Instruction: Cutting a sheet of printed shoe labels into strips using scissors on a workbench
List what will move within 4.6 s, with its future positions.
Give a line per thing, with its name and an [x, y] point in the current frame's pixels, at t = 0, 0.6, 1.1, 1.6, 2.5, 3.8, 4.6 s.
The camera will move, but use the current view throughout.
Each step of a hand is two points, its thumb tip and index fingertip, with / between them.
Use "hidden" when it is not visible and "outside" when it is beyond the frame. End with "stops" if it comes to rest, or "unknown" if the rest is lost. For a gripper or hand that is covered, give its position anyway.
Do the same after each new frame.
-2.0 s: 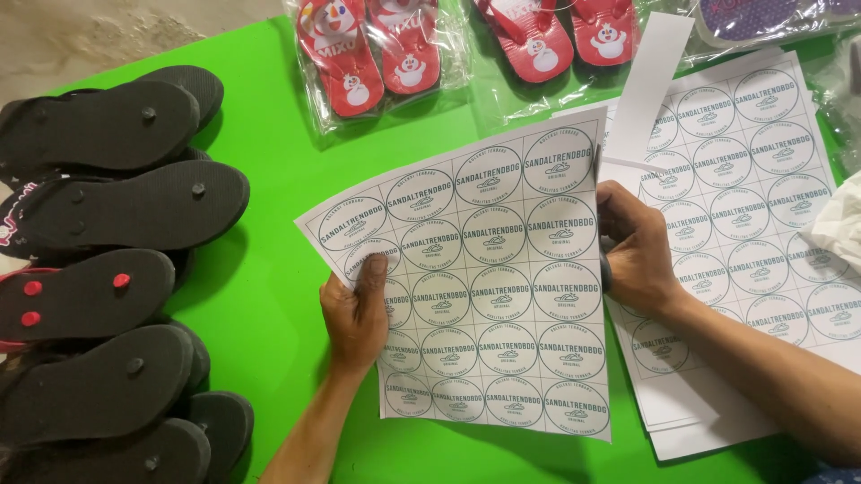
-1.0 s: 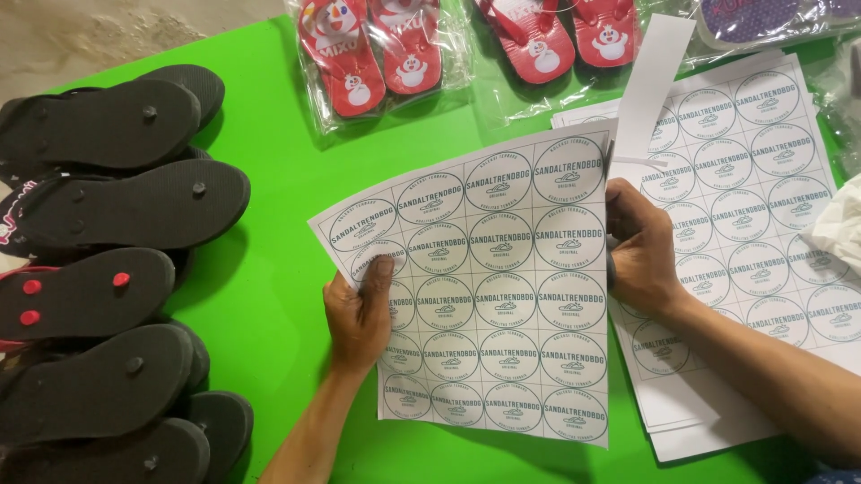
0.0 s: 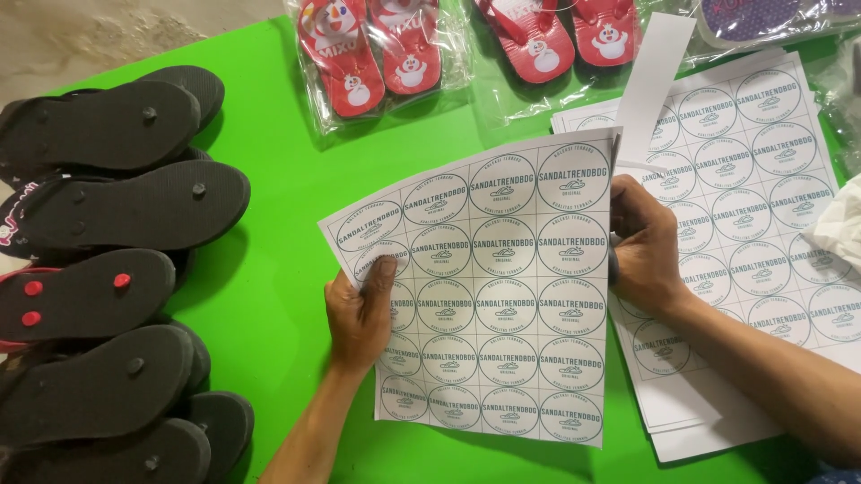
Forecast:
printed label sheet: [490, 289] [489, 293] [489, 291] [479, 311] [448, 220] [276, 194] [291, 197]
black-handled scissors: [613, 202] [615, 198] [617, 198] [646, 168] [634, 161] [544, 268] [544, 271]
left hand: [388, 267]/[399, 284] [390, 264]/[399, 285] [389, 263]/[401, 286] [416, 259]/[412, 282] [362, 286]/[425, 292] [370, 266]/[406, 267] [381, 269]/[415, 266]
right hand: [572, 242]/[585, 201] [576, 241]/[588, 201] [577, 236]/[587, 196] [640, 186]/[605, 174] [586, 193]/[607, 167] [513, 310]/[509, 258] [514, 316]/[510, 264]

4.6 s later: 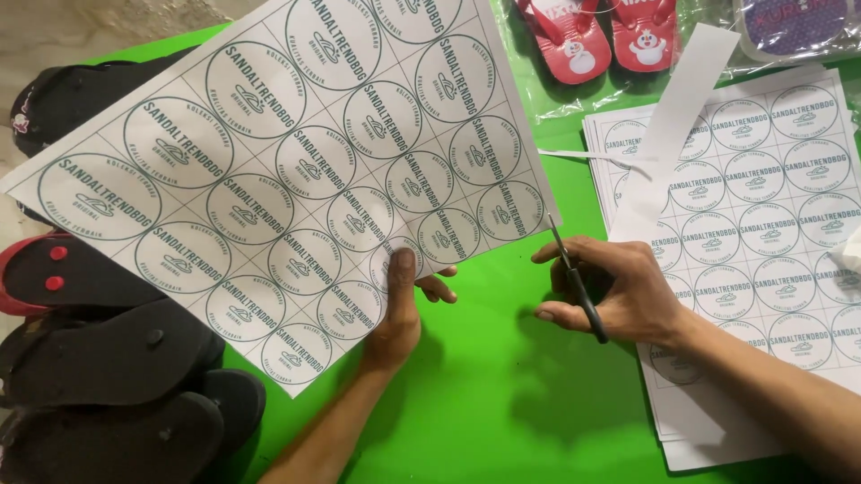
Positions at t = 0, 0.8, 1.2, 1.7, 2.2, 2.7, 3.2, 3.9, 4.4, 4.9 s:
printed label sheet: [323, 180] [321, 177] [321, 177] [321, 177] [322, 177] [323, 177] [329, 179] [329, 178] [342, 185] [351, 178]
left hand: [406, 259]/[438, 259] [412, 264]/[441, 265] [412, 263]/[442, 259] [409, 258]/[444, 259] [410, 258]/[446, 258] [417, 270]/[443, 264] [418, 268]/[448, 273] [416, 267]/[450, 268] [421, 270]/[454, 277] [428, 266]/[457, 274]

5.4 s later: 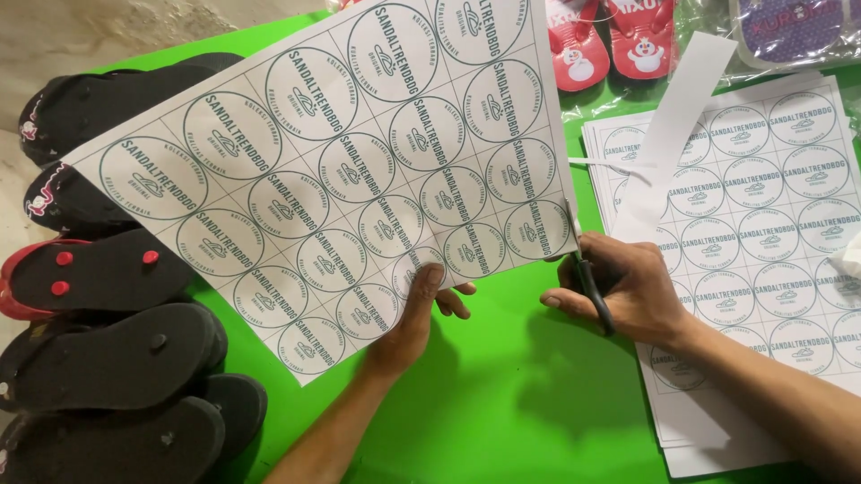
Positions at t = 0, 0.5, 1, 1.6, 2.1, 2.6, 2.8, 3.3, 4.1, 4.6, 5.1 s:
printed label sheet: [361, 183] [370, 183] [371, 184] [383, 190] [383, 189] [398, 192] [395, 189] [399, 193] stops
left hand: [436, 277]/[460, 283] [442, 277]/[463, 287] [441, 274]/[463, 284] [447, 278]/[469, 284] [446, 276]/[470, 284] [452, 279]/[476, 283] [449, 276]/[473, 285] [451, 276]/[473, 287] [451, 280]/[475, 292] [447, 271]/[477, 277] [446, 270]/[477, 275]
right hand: [543, 298]/[559, 280] [546, 297]/[561, 275] [547, 290]/[561, 268] [549, 291]/[558, 260] [550, 286]/[555, 255] stops

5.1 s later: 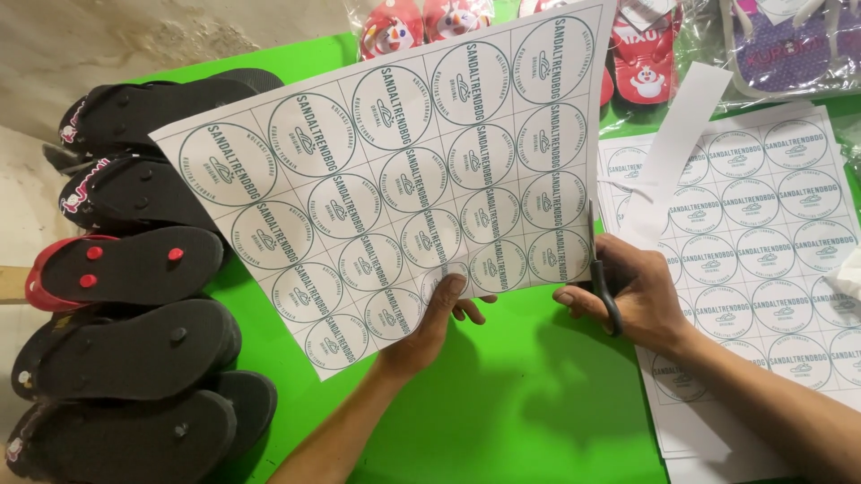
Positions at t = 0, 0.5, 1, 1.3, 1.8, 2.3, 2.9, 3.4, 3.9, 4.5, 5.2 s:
printed label sheet: [418, 202] [417, 202] [431, 209] [430, 208] [437, 211] [437, 212] [446, 214] [446, 213] [454, 217] [454, 217] [460, 221]
black-handled scissors: [595, 262] [595, 261] [600, 259] [600, 259] [604, 256] [605, 255] [609, 253] [609, 251] [615, 249] [614, 246] [620, 244]
left hand: [456, 276]/[485, 283] [459, 279]/[486, 284] [462, 289]/[478, 293] [463, 288]/[479, 294] [463, 291]/[476, 298] [464, 292]/[479, 296] [476, 295]/[486, 306] [473, 299]/[479, 312] [481, 299]/[485, 309] [483, 297]/[491, 309] [486, 297]/[488, 316]
right hand: [561, 296]/[564, 260] [563, 294]/[567, 261] [563, 294]/[567, 262] [561, 294]/[566, 263] [566, 293]/[569, 261] [568, 291]/[570, 260] [572, 293]/[577, 253] [574, 286]/[578, 255] [575, 281]/[580, 246] [580, 278]/[585, 249] [586, 277]/[589, 239]

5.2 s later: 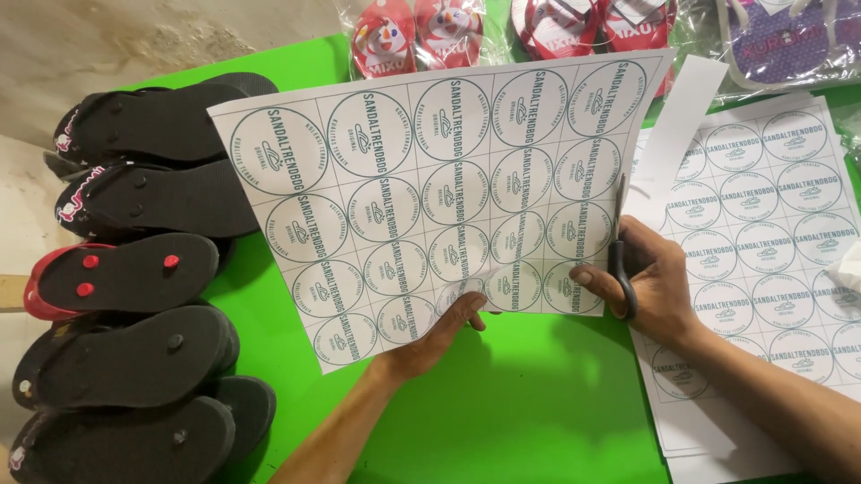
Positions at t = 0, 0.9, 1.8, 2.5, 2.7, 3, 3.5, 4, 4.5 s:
printed label sheet: [455, 221] [463, 223] [468, 225] [466, 224] [473, 229] stops
black-handled scissors: [616, 241] [623, 237] [629, 232] [626, 229] [634, 228] [634, 228] stops
left hand: [481, 297]/[485, 316] [472, 302]/[481, 312] [481, 328]/[490, 304] [481, 314]/[481, 316] stops
right hand: [582, 274]/[585, 236] [588, 267]/[593, 234] [591, 262]/[596, 231] [597, 258]/[601, 230] [591, 256]/[600, 227] [593, 255]/[600, 227] [594, 253]/[602, 227] [597, 251]/[608, 222] [601, 247]/[614, 225]

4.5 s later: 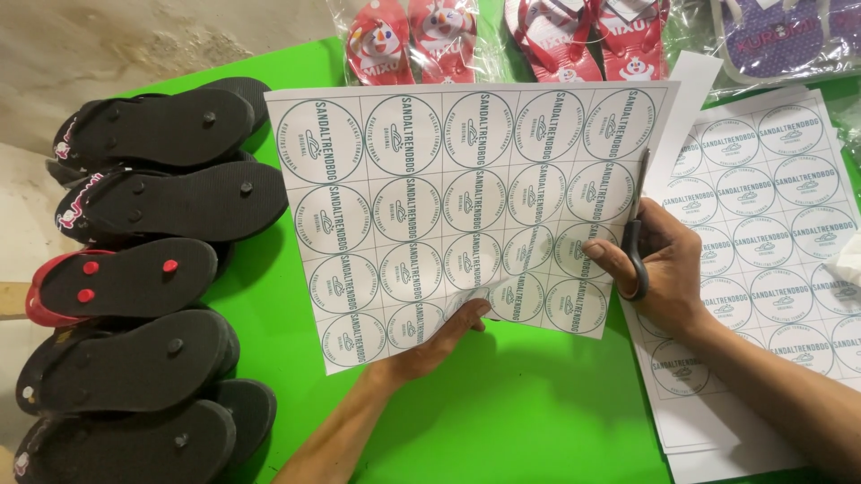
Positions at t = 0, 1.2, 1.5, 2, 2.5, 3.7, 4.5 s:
printed label sheet: [474, 231] [481, 233] [484, 234] [482, 234] [486, 235] stops
black-handled scissors: [632, 219] [642, 214] [645, 213] [642, 212] [649, 209] [652, 205] [656, 201]
left hand: [476, 310]/[480, 311] [482, 317]/[489, 314] [478, 320]/[484, 298] [485, 318]/[482, 316] [478, 324]/[485, 308] [473, 326]/[484, 310] [470, 329]/[483, 309]
right hand: [596, 244]/[609, 222] [601, 241]/[610, 215] [603, 238]/[613, 211] [599, 234]/[615, 220] [607, 231]/[616, 206] [607, 225]/[619, 202] [612, 219]/[626, 200]

